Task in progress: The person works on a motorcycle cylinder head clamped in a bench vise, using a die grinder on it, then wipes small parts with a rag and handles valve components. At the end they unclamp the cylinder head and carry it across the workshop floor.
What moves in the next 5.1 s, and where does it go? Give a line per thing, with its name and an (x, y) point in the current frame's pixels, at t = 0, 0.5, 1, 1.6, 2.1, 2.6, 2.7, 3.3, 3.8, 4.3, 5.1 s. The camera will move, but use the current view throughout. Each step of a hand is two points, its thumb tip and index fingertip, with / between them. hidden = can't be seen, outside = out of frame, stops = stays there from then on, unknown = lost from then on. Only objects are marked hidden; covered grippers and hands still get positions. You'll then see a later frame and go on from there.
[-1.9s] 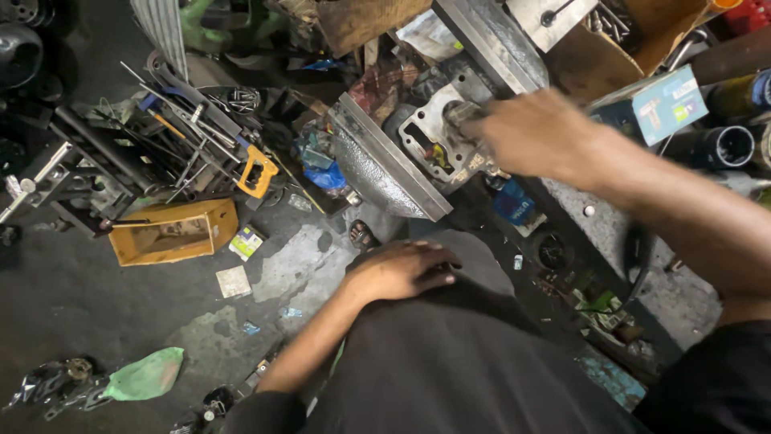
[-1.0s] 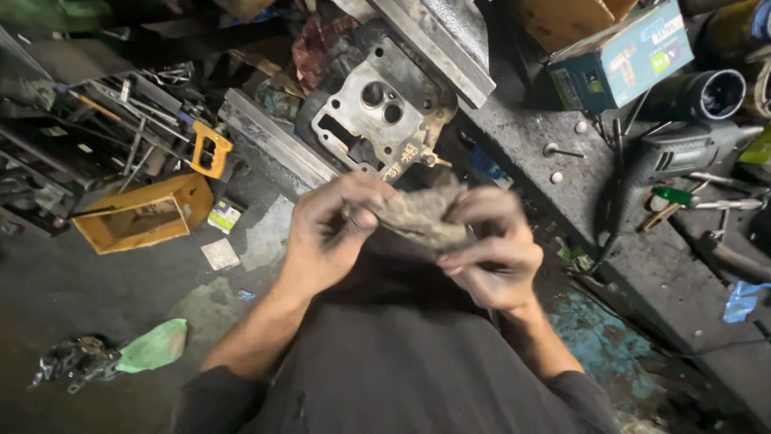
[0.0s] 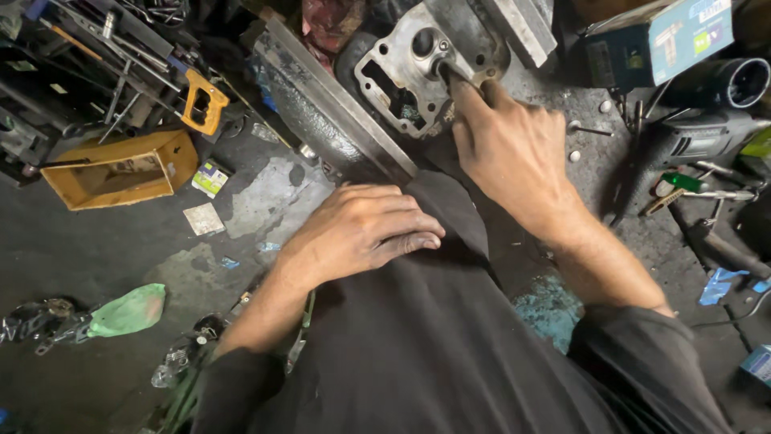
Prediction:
dirty grey rag: (460, 70) (484, 128) (530, 212) (454, 112) (517, 166) (498, 139) (492, 120) (509, 128) (452, 93) (439, 207) (490, 184)
left hand: (431, 246)/(432, 232) (413, 255)/(414, 242) (424, 260)/(425, 247) (421, 252)/(421, 238) (409, 250)/(411, 237) (408, 242)/(409, 229) (405, 240)/(406, 226) (386, 239)/(387, 228) (384, 243)/(384, 232) (403, 210)/(398, 184) (479, 208)/(476, 162)
right hand: (467, 125)/(465, 90) (498, 119)/(491, 106) (490, 187)/(463, 199) (474, 118)/(467, 65) (484, 122)/(464, 121) (478, 88)/(452, 74) (495, 85)/(472, 76) (499, 125)/(502, 98) (450, 96)/(456, 82) (472, 231)/(465, 192) (558, 185)/(568, 183)

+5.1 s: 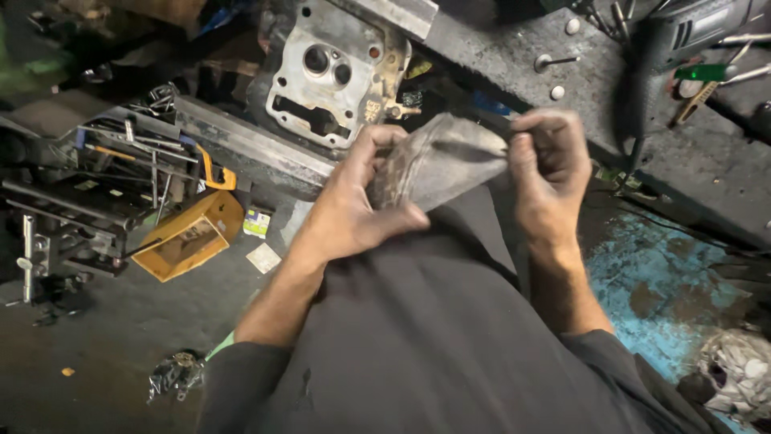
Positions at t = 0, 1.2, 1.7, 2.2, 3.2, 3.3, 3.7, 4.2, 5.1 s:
dirty grey rag: (436, 163) (492, 189) (370, 59) (395, 122) (374, 58) (377, 54) (472, 151) (412, 103) (378, 41)
left hand: (420, 194)/(406, 149) (458, 211)/(458, 173) (459, 251)/(463, 217) (427, 257)/(432, 222) (444, 269)/(453, 231) (452, 275)/(465, 236) (435, 279)/(448, 243) (424, 266)/(433, 230) (407, 264)/(419, 230)
right hand: (517, 137)/(527, 131) (527, 223)/(499, 204) (390, 116)/(375, 86) (398, 130)/(381, 127) (397, 93)/(360, 71) (408, 95)/(364, 67) (411, 111)/(414, 101) (381, 82)/(355, 68) (392, 88)/(376, 62)

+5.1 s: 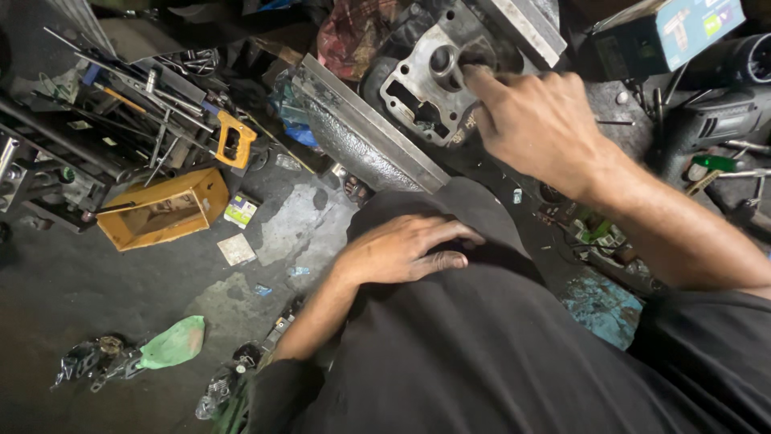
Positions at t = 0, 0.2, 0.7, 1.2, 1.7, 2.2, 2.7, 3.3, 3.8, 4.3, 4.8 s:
dirty grey rag: (475, 63) (468, 69) (474, 61) (455, 64) (507, 95) (559, 201) (764, 159) (730, 128) stops
steel engine valve: hidden hidden hidden hidden hidden hidden hidden hidden hidden (492, 43) (470, 60)
left hand: (464, 267)/(476, 239) (466, 269)/(480, 243) (465, 269)/(478, 243) (458, 274)/(471, 248) (458, 234)/(472, 216) (504, 244)/(521, 220) (500, 243)/(515, 236) (481, 233)/(494, 230) (437, 196)/(439, 187) (453, 189)/(460, 180) (414, 146)/(449, 138)
right hand: (491, 104)/(479, 79) (491, 97)/(463, 72) (516, 111)/(472, 73) (500, 95)/(473, 78) (509, 146)/(507, 115) (560, 213)/(569, 208) (720, 159)/(761, 153) (630, 53)/(641, 37) outside (482, 51)/(510, 29) (477, 65)/(492, 58)

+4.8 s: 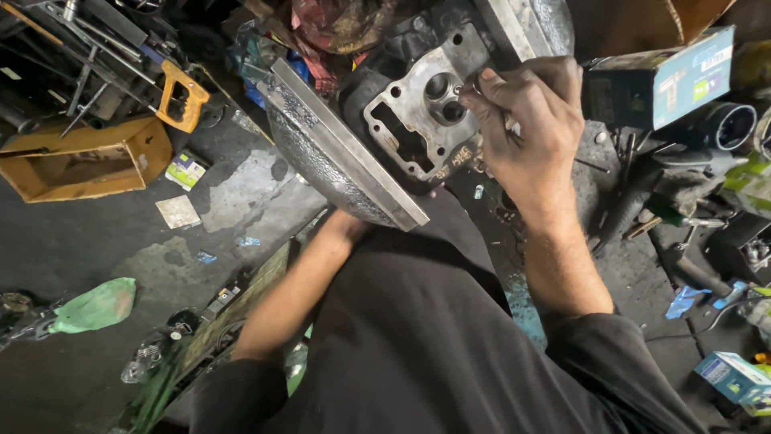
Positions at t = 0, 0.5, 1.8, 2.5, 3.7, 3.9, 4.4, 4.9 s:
steel engine valve: (467, 90) (451, 100) (452, 102) (447, 103) (447, 107) (448, 107) (452, 100) (454, 105)
left hand: (389, 154)/(427, 150) (397, 135)/(428, 121) (382, 124)/(421, 108) (395, 135)/(425, 120) (377, 124)/(408, 105) (382, 123)/(414, 104) (388, 128)/(419, 110) (386, 128)/(416, 109)
right hand: (473, 96)/(491, 96) (491, 119)/(455, 99) (491, 144)/(456, 105) (491, 142)/(454, 105) (476, 127)/(450, 103) (476, 141)/(449, 116) (458, 144)/(462, 109) (459, 143)/(456, 103)

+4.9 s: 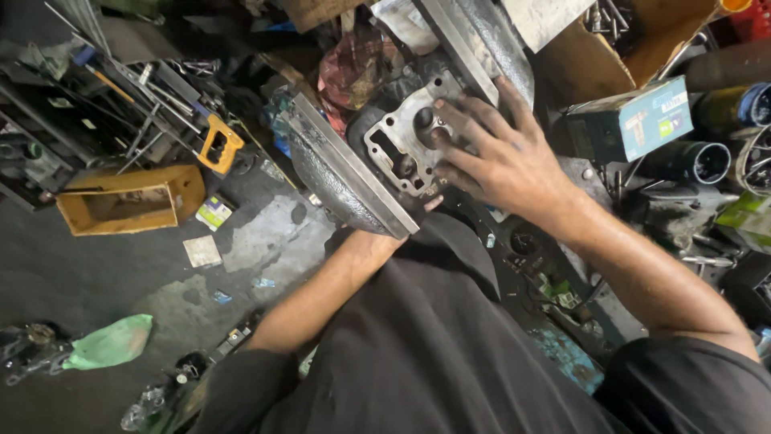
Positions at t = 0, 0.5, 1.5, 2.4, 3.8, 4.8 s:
left hand: (390, 165)/(417, 150) (401, 166)/(423, 144) (409, 164)/(427, 147) (387, 153)/(414, 138) (390, 159)/(425, 144) (386, 165)/(415, 148)

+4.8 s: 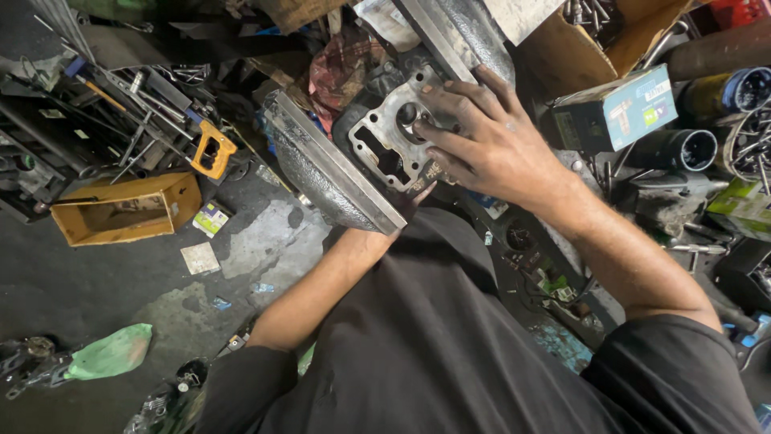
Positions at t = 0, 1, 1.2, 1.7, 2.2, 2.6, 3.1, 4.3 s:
left hand: (376, 163)/(404, 146) (388, 155)/(407, 139) (387, 160)/(406, 146) (399, 163)/(415, 149) (416, 179)/(424, 163) (399, 166)/(411, 148) (411, 175)/(425, 153) (413, 181)/(423, 162)

